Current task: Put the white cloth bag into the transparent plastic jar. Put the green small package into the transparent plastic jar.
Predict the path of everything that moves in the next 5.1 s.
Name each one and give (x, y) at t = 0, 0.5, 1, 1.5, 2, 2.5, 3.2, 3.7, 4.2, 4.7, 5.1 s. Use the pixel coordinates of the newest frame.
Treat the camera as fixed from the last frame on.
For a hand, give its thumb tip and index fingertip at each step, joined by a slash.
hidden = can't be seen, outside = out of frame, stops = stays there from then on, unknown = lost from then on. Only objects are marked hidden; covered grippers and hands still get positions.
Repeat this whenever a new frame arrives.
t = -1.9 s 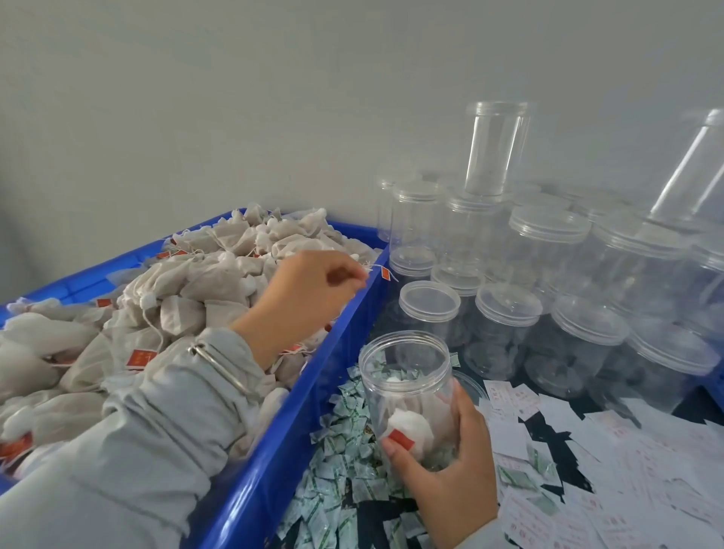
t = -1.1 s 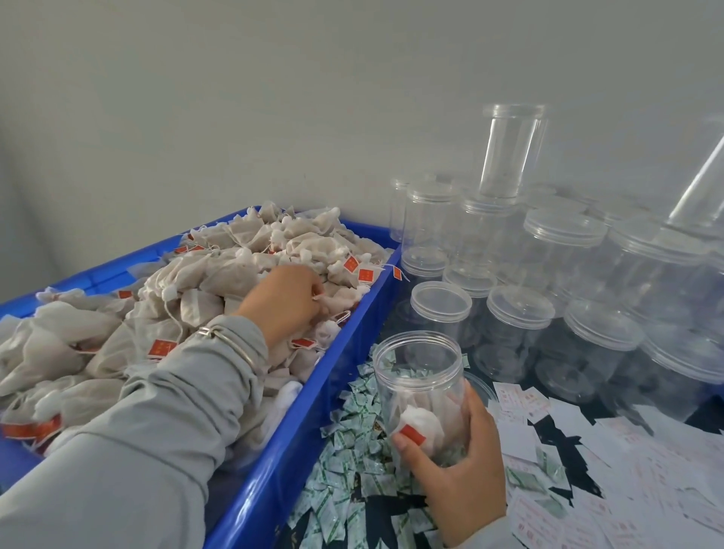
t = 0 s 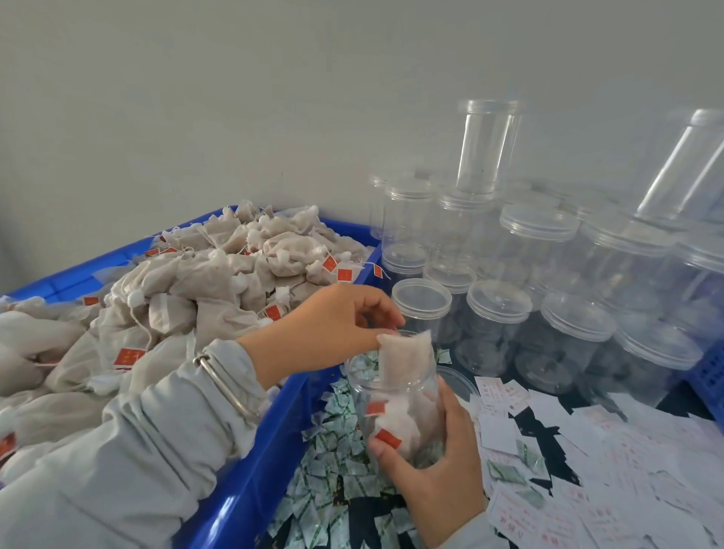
clear plastic jar: (397, 402) (407, 397) (403, 398) (398, 402) (416, 394) (481, 392) (461, 412) (465, 413) (468, 403) (474, 405) (468, 405)
white cloth bag: (405, 359) (405, 390) (402, 390) hidden hidden hidden hidden hidden hidden hidden hidden
white cloth bag: hidden (311, 312) (311, 278) (405, 371) (427, 395) hidden hidden hidden hidden hidden hidden
small green packet: hidden hidden hidden hidden hidden hidden (430, 331) (453, 369) (468, 366) (482, 373) (478, 372)
left hand: (402, 337)/(410, 329) (291, 312)/(318, 310) (307, 246)/(312, 263) (390, 347)/(418, 348) (370, 323)/(413, 310) (371, 397)/(386, 397) (435, 322)/(436, 325) (474, 366)/(478, 351) (506, 433)/(468, 345) (519, 430)/(481, 356) (507, 434)/(473, 354)
right hand: (369, 459)/(430, 379) (372, 452)/(428, 374) (368, 447)/(434, 379) (368, 459)/(426, 379) (373, 440)/(435, 376) (434, 428)/(502, 379) (423, 454)/(485, 395) (422, 454)/(489, 393) (490, 429)/(473, 387) (570, 470)/(576, 454) (589, 479)/(589, 450)

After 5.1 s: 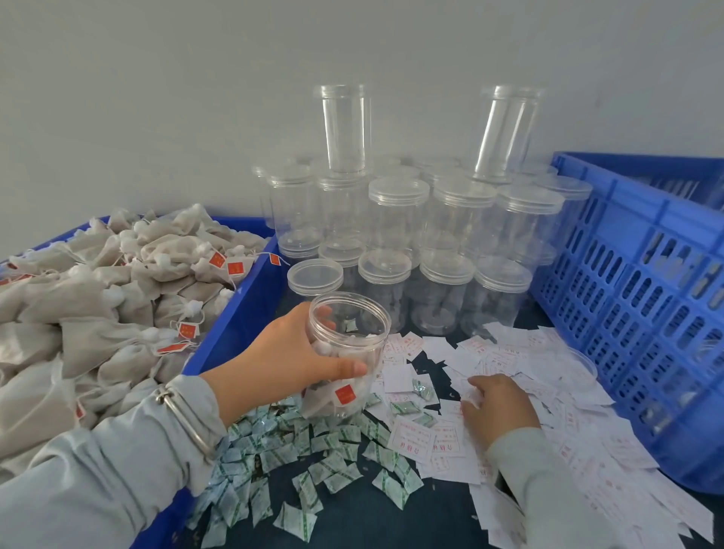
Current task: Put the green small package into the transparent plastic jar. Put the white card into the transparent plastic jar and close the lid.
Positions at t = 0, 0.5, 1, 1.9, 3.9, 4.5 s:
clear plastic jar: (345, 355) (350, 358) (355, 365) (360, 351) hidden hidden
white printed card: (468, 386) (464, 380) (375, 299) (368, 345) hidden hidden
left hand: (373, 369)/(349, 313) (376, 380)/(350, 310) (376, 396)/(359, 318) (380, 393)/(366, 304) (542, 454)/(574, 466) (447, 461)/(476, 467)
right hand: (467, 393)/(468, 372) (480, 371)/(476, 343) (391, 286)/(377, 277) (396, 379)/(383, 359) (707, 227)/(673, 235) (472, 250)/(551, 232)

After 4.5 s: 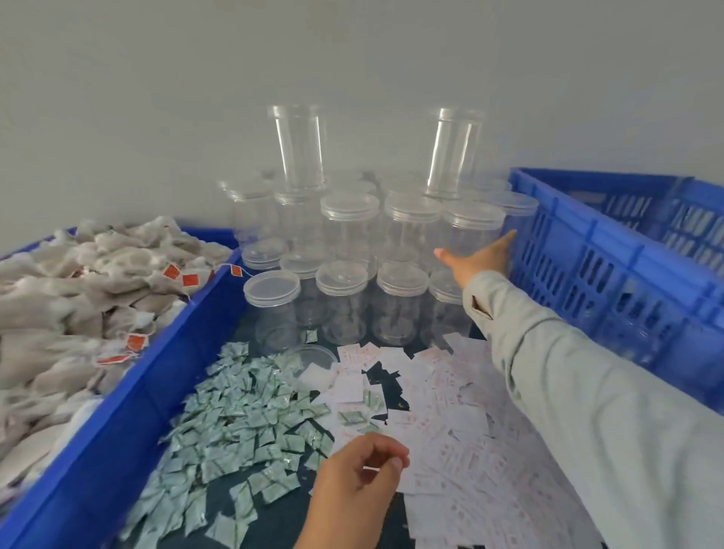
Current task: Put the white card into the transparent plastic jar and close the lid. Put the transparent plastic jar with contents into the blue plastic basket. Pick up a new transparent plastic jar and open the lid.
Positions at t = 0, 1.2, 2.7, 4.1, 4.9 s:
clear plastic jar: (468, 240) (372, 464) (393, 435) (384, 397) (361, 401)
clear plastic lid: (473, 214) (351, 446) (332, 464) (311, 358) (311, 358)
left hand: (391, 463)/(415, 468) (392, 494)/(377, 399) (342, 425)/(352, 423) (311, 346)/(294, 337) (217, 288)/(224, 261)
right hand: (435, 248)/(515, 231) (344, 539)/(350, 408) (384, 454)/(364, 408) (351, 417)/(396, 373) (311, 453)/(360, 370)

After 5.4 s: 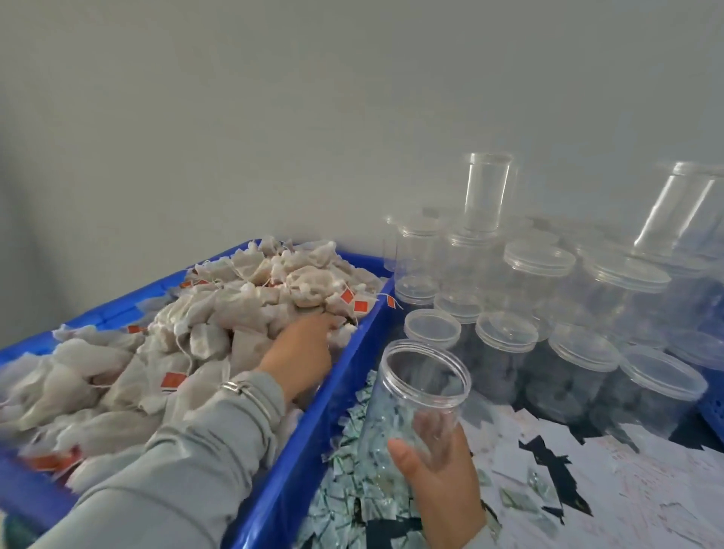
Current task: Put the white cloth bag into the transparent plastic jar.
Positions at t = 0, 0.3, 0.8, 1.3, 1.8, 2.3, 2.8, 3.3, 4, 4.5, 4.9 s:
clear plastic jar: (414, 410) (423, 430) (408, 422) (405, 423) (405, 421) (401, 422) (409, 421) (408, 422) (402, 424) stops
white cloth bag: hidden (329, 324) (365, 315) (392, 386) (389, 392) (407, 452) (414, 448) (413, 451) (404, 452) stops
white cloth bag: hidden hidden hidden hidden hidden (346, 334) (343, 330) (394, 372) (424, 455) stops
left hand: (321, 345)/(341, 324) (309, 330)/(315, 332) (358, 298)/(366, 297) (387, 381)/(413, 377) (384, 383)/(396, 365) (332, 335)/(349, 316) (338, 333)/(346, 317) (387, 368)/(394, 359) (342, 347)/(385, 342) (279, 305)/(285, 276) (270, 310)/(276, 312)
right hand: (372, 449)/(422, 392) (406, 455)/(443, 406) (380, 469)/(433, 412) (373, 476)/(429, 419) (378, 485)/(432, 415) (371, 476)/(431, 421) (377, 478)/(436, 418) (377, 477)/(433, 421) (375, 477)/(431, 418) stops

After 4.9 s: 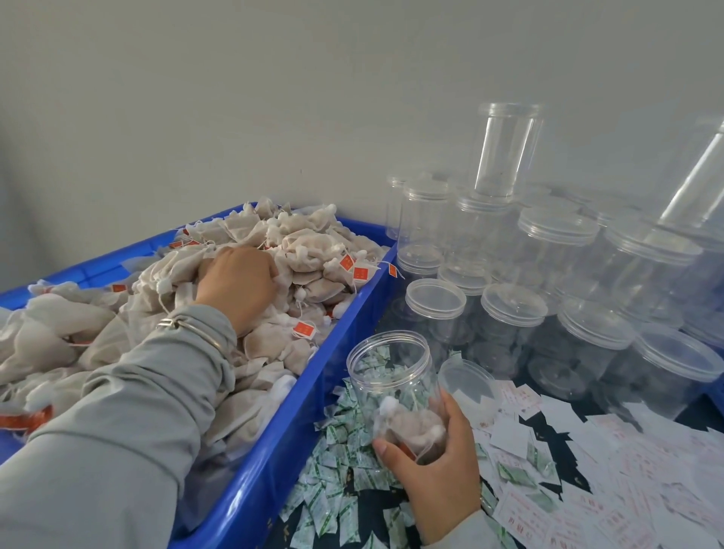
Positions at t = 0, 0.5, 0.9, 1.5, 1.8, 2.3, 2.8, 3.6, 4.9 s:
white cloth bag: (275, 272) (342, 262) (386, 353) (388, 416) (386, 416) (386, 417) (386, 417) (387, 430) (389, 433)
white cloth bag: hidden hidden hidden hidden hidden (260, 266) (279, 258) (395, 392) (396, 393)
left hand: (262, 273)/(268, 276) (331, 252)/(338, 252) (374, 340)/(384, 344) (366, 326)/(381, 329) (290, 264)/(304, 254) (253, 280)/(248, 260) (280, 234)/(278, 219) (375, 310)/(384, 312) (285, 226)/(282, 231)

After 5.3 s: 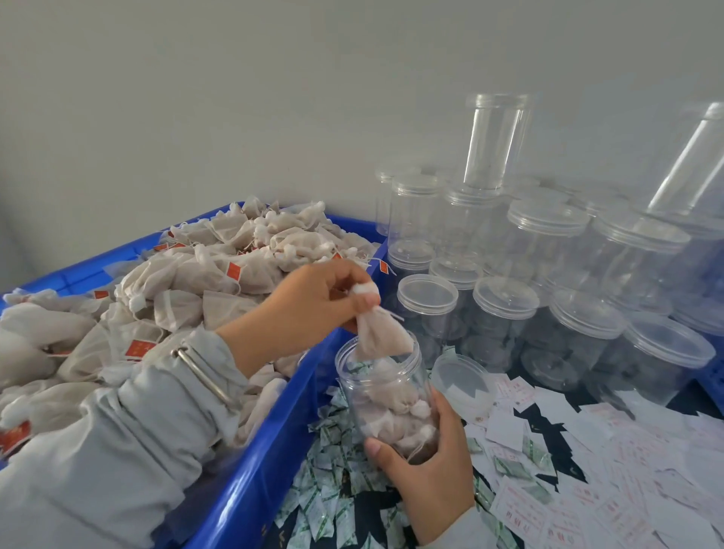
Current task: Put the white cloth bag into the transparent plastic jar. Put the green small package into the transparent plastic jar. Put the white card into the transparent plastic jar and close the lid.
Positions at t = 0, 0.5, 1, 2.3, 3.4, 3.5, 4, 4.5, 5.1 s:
clear plastic jar: (388, 397) (405, 396) (501, 390) (464, 409) (451, 381) (452, 385) (453, 387) (453, 392) (464, 391)
white cloth bag: (380, 328) (400, 383) (504, 384) (469, 402) (456, 364) (456, 366) (456, 369) hidden hidden
small green packet: hidden hidden hidden (438, 386) (473, 357) (473, 358) (474, 358) hidden hidden
white printed card: hidden hidden hidden hidden (518, 423) (518, 423) (536, 412) (459, 373) (475, 369)
left hand: (375, 295)/(376, 295) (415, 340)/(430, 334) (394, 369)/(410, 362) (452, 368)/(448, 378) (494, 383)/(463, 313) (493, 389)/(463, 315) (498, 401)/(464, 312) (497, 425)/(478, 327) (514, 410)/(486, 320)
right hand: (358, 453)/(418, 390) (365, 455)/(428, 391) (444, 427)/(505, 378) (416, 458)/(484, 395) (493, 432)/(509, 410) (495, 429)/(506, 416) (530, 407)/(529, 402) (466, 363)/(461, 353) (497, 414)/(480, 383)

